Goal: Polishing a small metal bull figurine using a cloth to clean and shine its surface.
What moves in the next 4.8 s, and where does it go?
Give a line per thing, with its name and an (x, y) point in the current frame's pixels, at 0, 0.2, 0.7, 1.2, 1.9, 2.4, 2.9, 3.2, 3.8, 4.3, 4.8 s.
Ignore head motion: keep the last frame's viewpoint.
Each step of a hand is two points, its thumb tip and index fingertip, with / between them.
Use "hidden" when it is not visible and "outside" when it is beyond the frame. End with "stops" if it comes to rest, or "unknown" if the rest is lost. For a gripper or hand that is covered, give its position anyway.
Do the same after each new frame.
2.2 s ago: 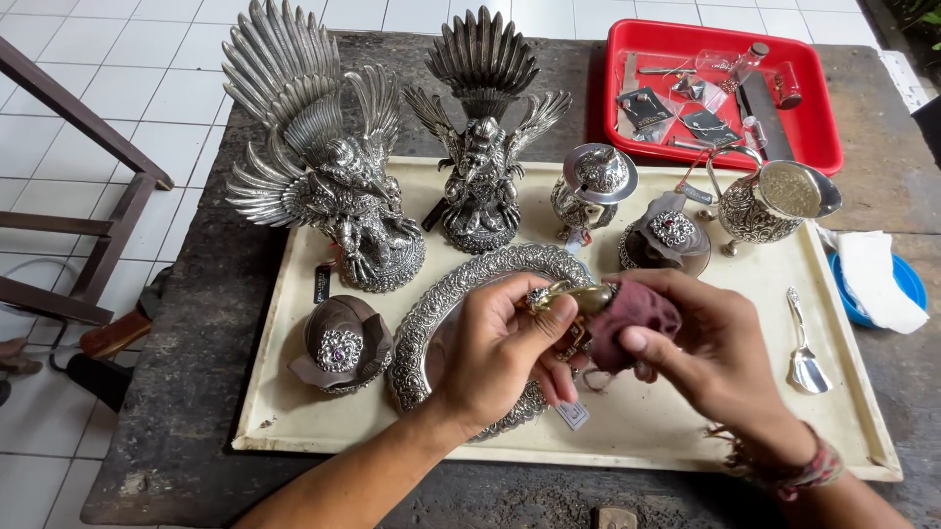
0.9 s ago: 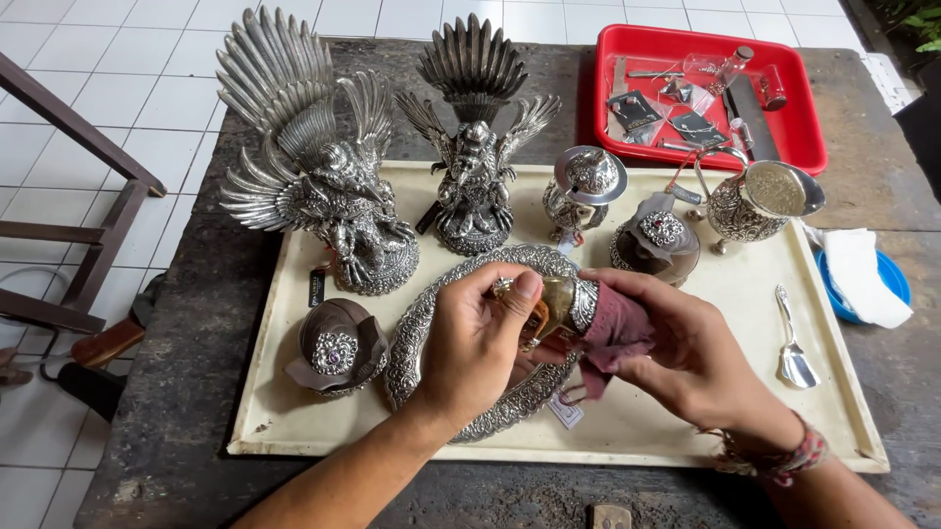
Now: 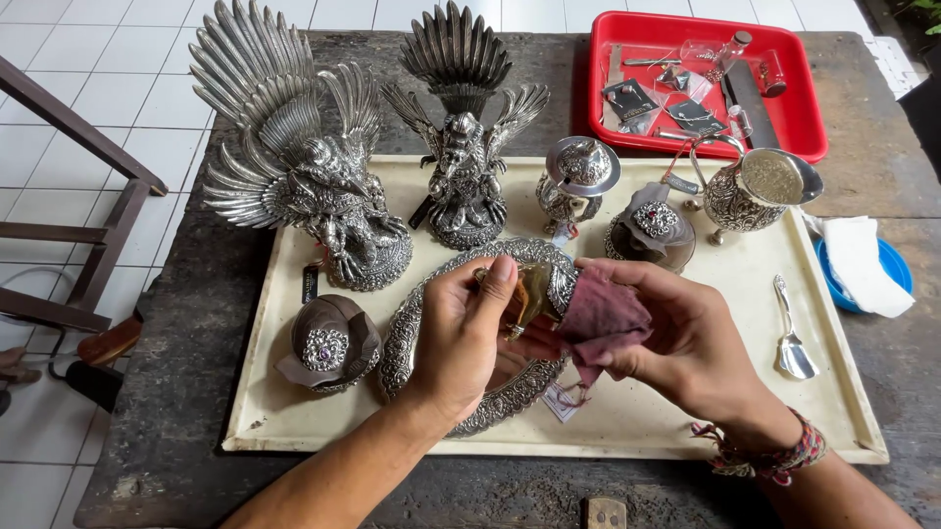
brass bull figurine: (551, 292) (560, 288) (558, 279) (563, 285) (540, 284) (566, 298) (551, 288) (545, 298) (583, 335) (577, 321) (579, 326)
maroon polishing cloth: (603, 319) (577, 330) (571, 333) (588, 345) (627, 325) (599, 356) (575, 343) (561, 337) (580, 376) (589, 355) (590, 352)
left hand: (510, 262)/(517, 310) (516, 265)/(525, 306) (502, 256)/(530, 287) (514, 266)/(541, 284) (546, 310)/(550, 245) (588, 337)/(568, 284) (559, 319)/(571, 283) (564, 333)/(576, 275) (582, 367)/(596, 358) (588, 347)/(589, 318) (601, 345)/(598, 322)
right hand: (595, 361)/(584, 271) (569, 370)/(580, 268) (580, 340)/(578, 309) (592, 349)/(591, 334) (627, 332)/(607, 317) (591, 353)/(608, 336) (630, 340)/(603, 307) (620, 348)/(593, 309) (611, 328)/(590, 311) (615, 316)/(601, 281) (617, 314)/(611, 284)

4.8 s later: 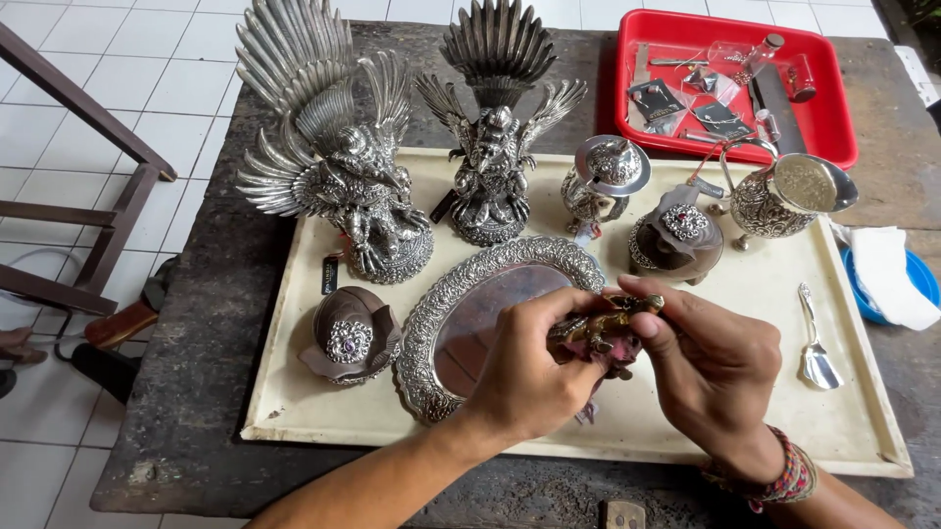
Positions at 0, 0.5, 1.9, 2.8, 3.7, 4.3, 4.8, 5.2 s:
brass bull figurine: (603, 326) (616, 328) (641, 341) (648, 375) (650, 387) (620, 369) (615, 374) (612, 371)
maroon polishing cloth: (615, 353) (592, 366) (604, 374) (607, 403) (611, 425) (598, 406) (609, 408) (598, 405)
left hand: (626, 346)/(624, 322) (610, 362)/(645, 329) (621, 355)/(647, 336) (612, 400)/(648, 376) (614, 399)/(631, 363) (618, 373)/(604, 370) (634, 373)/(601, 372) (612, 367)/(589, 362)
right hand: (642, 316)/(637, 285) (649, 301)/(633, 281) (673, 327)/(652, 301) (681, 335)/(653, 319) (690, 363)/(651, 348) (645, 361)/(609, 342) (633, 363)/(605, 348) (624, 368)/(602, 340)

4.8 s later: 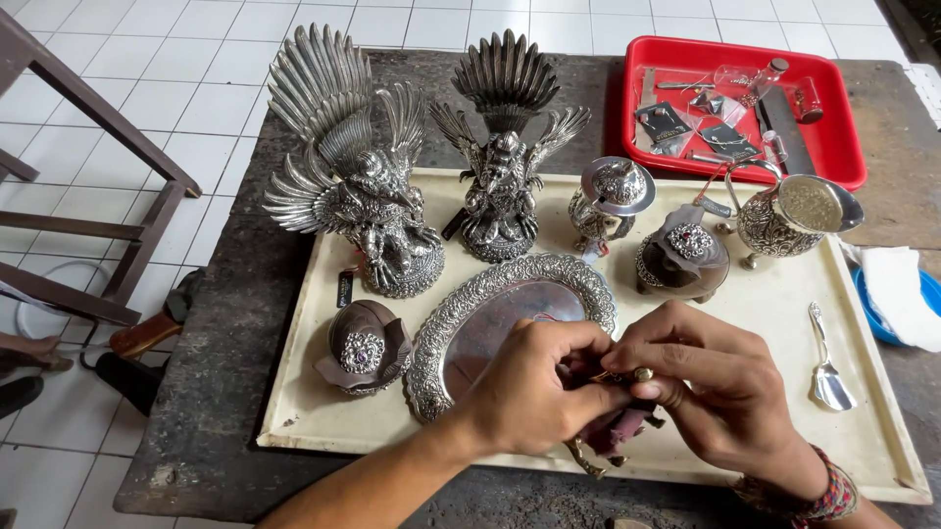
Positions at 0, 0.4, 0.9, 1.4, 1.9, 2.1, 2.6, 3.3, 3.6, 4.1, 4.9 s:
brass bull figurine: (620, 391) (617, 387) (617, 380) (630, 382) (627, 386) (630, 386) (628, 382) (632, 374) (628, 361) (629, 371) (640, 357)
maroon polishing cloth: (615, 425) (604, 421) (607, 417) (600, 417) (599, 423) (593, 431) (607, 424) (628, 430) (628, 399) (623, 422) (620, 397)
left hand: (639, 390)/(606, 388) (618, 383)/(596, 378) (629, 392)/(616, 373) (626, 391)/(646, 363) (629, 396)/(638, 378) (621, 405)/(638, 378) (626, 399)/(642, 375) (626, 440)/(662, 350) (625, 387)/(633, 344) (628, 403)/(629, 343) (628, 394)/(660, 361)
right hand: (637, 380)/(611, 365) (629, 384)/(608, 357) (639, 380)/(620, 353) (661, 375)/(641, 348) (650, 383)/(626, 359) (649, 387)/(630, 362) (651, 382)/(630, 354) (668, 366)/(653, 337) (656, 340)/(647, 318) (648, 355)/(626, 340) (677, 322)/(649, 318)

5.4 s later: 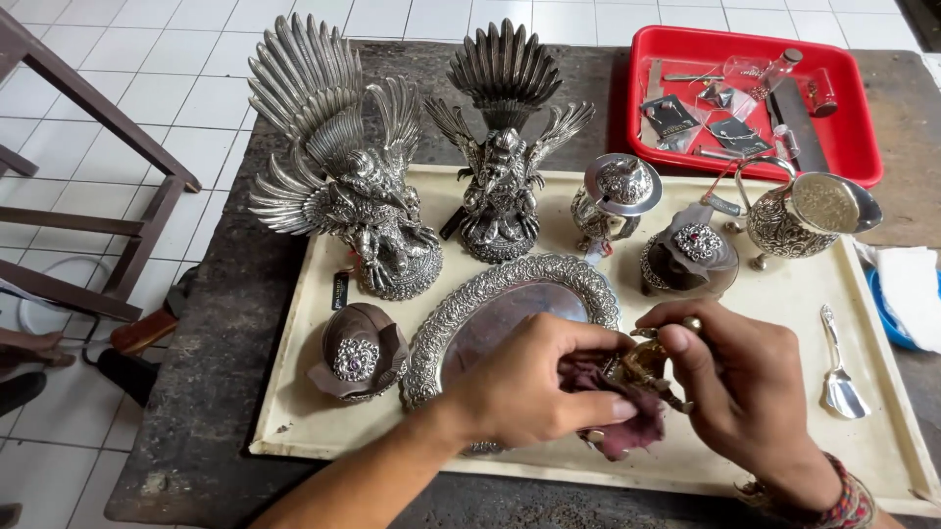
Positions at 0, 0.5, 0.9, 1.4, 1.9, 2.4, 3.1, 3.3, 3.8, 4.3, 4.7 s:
brass bull figurine: (641, 367) (650, 375) (632, 375) (635, 370) (668, 364) (655, 356) (670, 362) (670, 361) (668, 361) (672, 358) (659, 348)
maroon polishing cloth: (623, 420) (614, 413) (610, 417) (612, 420) (606, 403) (588, 377) (600, 393) (600, 395) (605, 391) (605, 389) (602, 371)
left hand: (642, 410)/(661, 395) (625, 423)/(657, 376) (615, 421)/(652, 383) (631, 407)/(655, 388) (622, 432)/(650, 329) (633, 395)/(639, 336) (629, 400)/(650, 334) (638, 405)/(645, 338) (638, 405)/(643, 341) (652, 411)/(638, 350) (639, 392)/(623, 338)
right hand: (672, 327)/(649, 333) (686, 330)/(656, 335) (664, 335)/(638, 339) (661, 335)/(638, 336) (723, 292)/(686, 303) (726, 294)/(688, 303) (746, 293)/(701, 302) (738, 289)/(693, 300) (733, 286)/(688, 303) (740, 287)/(694, 307) (739, 288)/(698, 298)

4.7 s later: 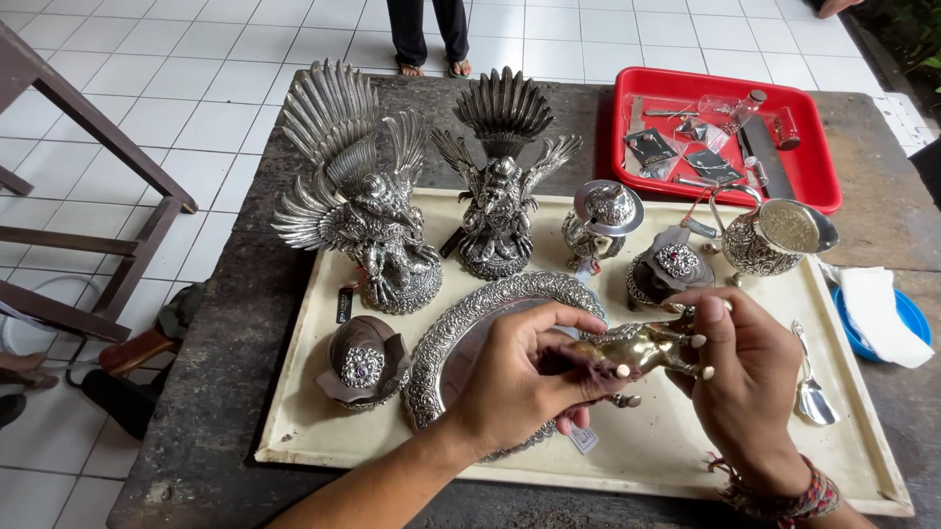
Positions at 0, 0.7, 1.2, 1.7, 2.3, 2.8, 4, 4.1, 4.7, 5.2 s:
brass bull figurine: (640, 351) (641, 359) (654, 359) (632, 356) (656, 364) (635, 358) (640, 362) (638, 362) (638, 365) (669, 375)
maroon polishing cloth: (588, 372) (611, 391) (604, 397) (602, 388) (601, 397) (602, 390) (596, 386) (600, 388) (592, 392) (597, 400)
left hand: (621, 389)/(606, 342) (615, 400)/(598, 365) (610, 394)/(624, 365) (608, 396)/(581, 370) (616, 392)/(606, 385) (607, 389)/(585, 369) (611, 402)/(580, 376) (608, 397)/(578, 375) (591, 402)/(599, 379) (608, 396)/(632, 381)
right hand: (709, 296)/(674, 307) (707, 301)/(671, 317) (720, 282)/(678, 306) (707, 308)/(676, 316) (707, 293)/(668, 320) (700, 307)/(669, 328) (711, 312)/(672, 333) (712, 317)/(682, 331) (713, 315)/(678, 331) (741, 303)/(689, 326)

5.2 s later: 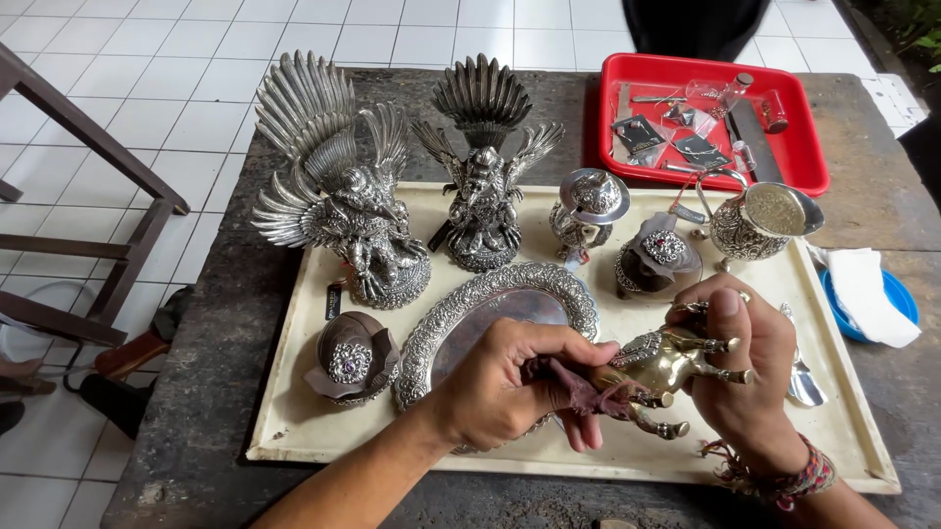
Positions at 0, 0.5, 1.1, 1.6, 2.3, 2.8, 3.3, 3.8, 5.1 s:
brass bull figurine: (657, 363) (645, 360) (658, 364) (657, 392) (638, 383) (629, 386) (613, 416) (634, 376) (631, 366)
maroon polishing cloth: (585, 389) (583, 398) (584, 383) (596, 407) (591, 403) (590, 400) (587, 378) (580, 382) (570, 378)
left hand: (595, 386)/(619, 370) (590, 401)/(596, 364) (599, 394)/(598, 375) (611, 424)/(613, 382) (612, 419)/(615, 372) (628, 430)/(593, 391) (611, 395)/(585, 376) (605, 419)/(623, 358) (596, 375)/(620, 361)
right hand: (727, 289)/(678, 314) (714, 298)/(670, 316) (714, 289)/(663, 316) (708, 339)/(658, 349) (666, 342)/(633, 349) (645, 360)/(620, 353) (652, 387)/(618, 369) (683, 360)/(638, 338) (685, 329)/(638, 326)

